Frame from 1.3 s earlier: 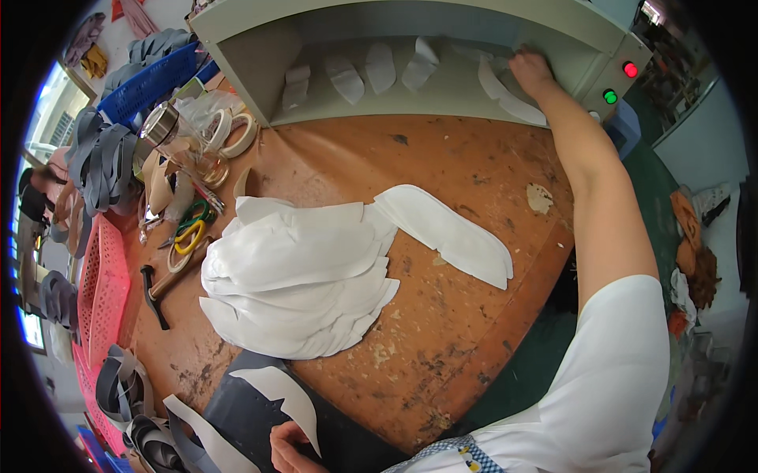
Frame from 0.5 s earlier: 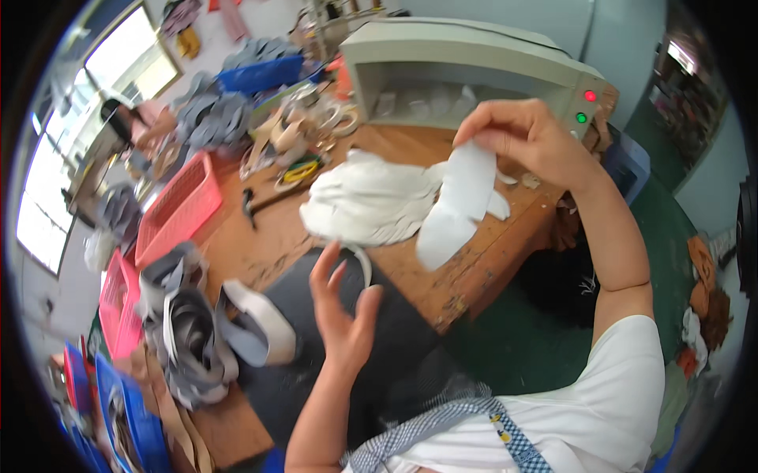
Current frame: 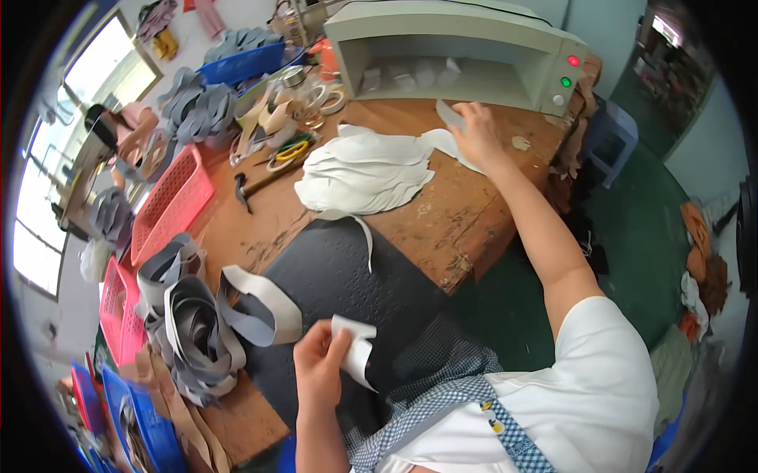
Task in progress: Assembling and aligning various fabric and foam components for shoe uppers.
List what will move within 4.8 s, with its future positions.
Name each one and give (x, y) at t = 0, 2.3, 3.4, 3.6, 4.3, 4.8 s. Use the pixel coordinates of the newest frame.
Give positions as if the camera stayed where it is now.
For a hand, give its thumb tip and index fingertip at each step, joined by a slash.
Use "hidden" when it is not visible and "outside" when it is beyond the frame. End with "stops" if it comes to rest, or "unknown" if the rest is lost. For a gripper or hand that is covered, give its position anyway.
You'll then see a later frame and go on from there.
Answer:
white notched reinforcement piece: (355, 349) (321, 362) (361, 302) (374, 300) (352, 301) (351, 308)
curved white reinforcement piece: (450, 116) (493, 81) stops
white pointed reinforcement piece: (360, 225) (360, 225) (360, 225) (360, 225) (360, 225) (347, 207)
left hand: (343, 329)/(350, 331) (309, 375)/(306, 359) (365, 320)/(347, 279) (373, 312)/(360, 285) (350, 336)/(348, 333) (345, 340)/(348, 344)

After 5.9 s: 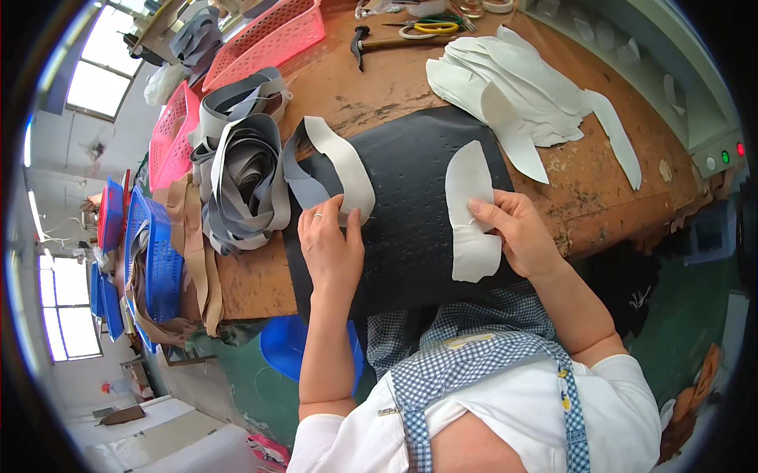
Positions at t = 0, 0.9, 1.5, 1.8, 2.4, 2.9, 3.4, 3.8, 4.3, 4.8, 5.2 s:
white notched reinforcement piece: (470, 213) (493, 176) (487, 235) (478, 208) (450, 199) (446, 201) (427, 210) (416, 209) (426, 224) (423, 234) (417, 241)
grey and white fabric shoe-upper loop: (329, 171) (387, 180) (387, 180) (387, 180) (388, 186) (389, 188) (386, 188) (385, 183) (388, 190) (386, 196) (383, 199)
left hand: (354, 214)/(341, 199) (434, 235)/(467, 245) (469, 283)/(478, 265) (410, 217)/(409, 199) (415, 217)/(430, 206) (416, 217)/(433, 208) (416, 233)/(418, 219) (405, 240)/(405, 223) (422, 243)/(420, 223) (423, 249)/(422, 228) (422, 247)/(422, 238)
right hand: (474, 206)/(459, 207) (494, 212)/(482, 193) (505, 219)/(486, 209) (486, 209)/(473, 193) (449, 212)/(450, 190) (445, 210)/(451, 194) (432, 204)/(434, 189) (425, 201)/(425, 187) (425, 198)/(427, 183) (412, 207)/(419, 183) (432, 199)/(433, 186)

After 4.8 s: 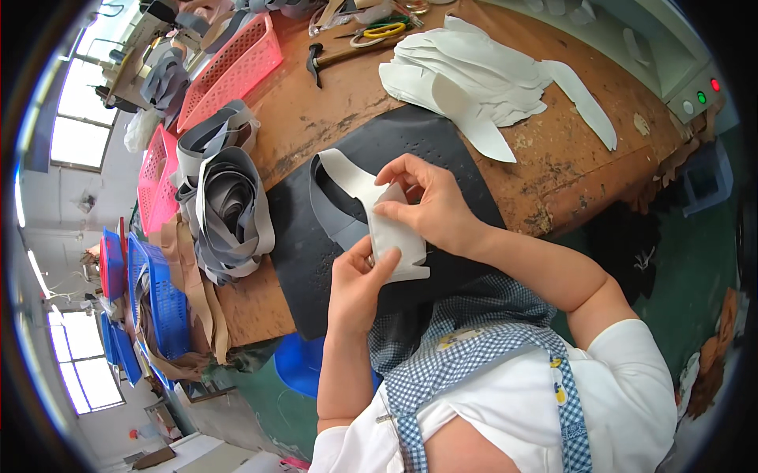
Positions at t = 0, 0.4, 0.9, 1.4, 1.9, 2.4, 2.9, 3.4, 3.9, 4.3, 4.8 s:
white notched reinforcement piece: (397, 234) (393, 242) (388, 235) (387, 203) (408, 211) (398, 217) (407, 222) (408, 229) (404, 227) (403, 221) (401, 213)
grey and white fabric shoe-upper loop: (352, 203) (351, 207) (351, 196) (377, 164) (395, 163) (389, 182) (389, 181) (391, 180) (373, 189) (380, 185) (373, 190)
left hand: (398, 248)/(397, 228) (397, 246)/(397, 238) (375, 249)/(364, 226) (386, 218)/(360, 222) (408, 243)/(393, 233) (390, 209)/(378, 198) (400, 206)/(388, 198) (393, 207)/(387, 199) (384, 206)/(355, 191) (347, 189)/(352, 172) (326, 193)/(333, 177)
right hand: (381, 209)/(384, 186) (400, 199)/(402, 186) (398, 219)/(376, 175) (407, 235)/(395, 206) (396, 189)/(393, 197) (410, 241)/(401, 229) (415, 237)/(408, 224) (421, 247)/(409, 225) (427, 247)/(411, 221) (398, 209)/(418, 215) (396, 191)/(412, 203)

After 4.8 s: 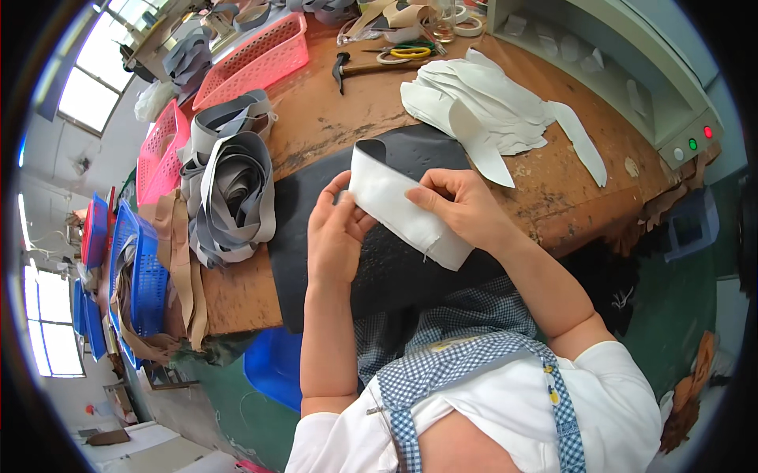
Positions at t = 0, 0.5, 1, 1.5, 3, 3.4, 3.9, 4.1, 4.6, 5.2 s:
white notched reinforcement piece: (409, 215) (406, 196) (390, 205) (390, 210) (324, 203) (342, 231) hidden hidden hidden hidden
grey and white fabric shoe-upper loop: (388, 189) (391, 169) (381, 173) (385, 178) (342, 249) (347, 268) (322, 177) (339, 192) (361, 219) (344, 226)
left hand: (342, 186)/(348, 174) (412, 221)/(415, 207) (380, 214)/(382, 208) (375, 206)/(381, 198) (336, 237)/(331, 231) (332, 237)/(333, 230) (328, 200)/(338, 163) (336, 234)/(327, 198) (359, 196)/(349, 161) (271, 153)/(276, 156)
right hand: (410, 193)/(421, 207) (402, 160)/(413, 178) (403, 184)/(400, 194) (413, 172)/(414, 193) (333, 229)/(303, 203) (355, 222)/(356, 211) (400, 153)/(372, 129) (399, 158)/(377, 129) (435, 195)/(390, 181) (441, 188)/(421, 190)

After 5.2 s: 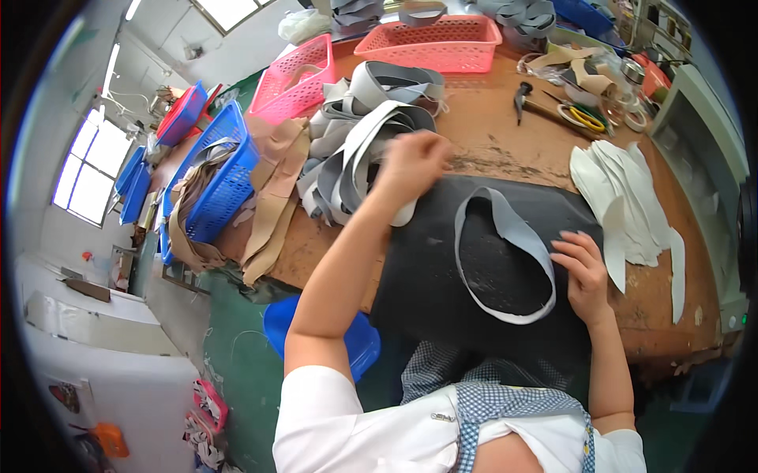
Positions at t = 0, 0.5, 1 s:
tan fabric strip: hidden (267, 151) (260, 137)
left hand: (437, 143)/(437, 147) (263, 133)/(258, 137) (239, 80)/(244, 89)
right hand: (575, 263)/(560, 257) (588, 258)/(576, 251) (458, 216)/(435, 210)

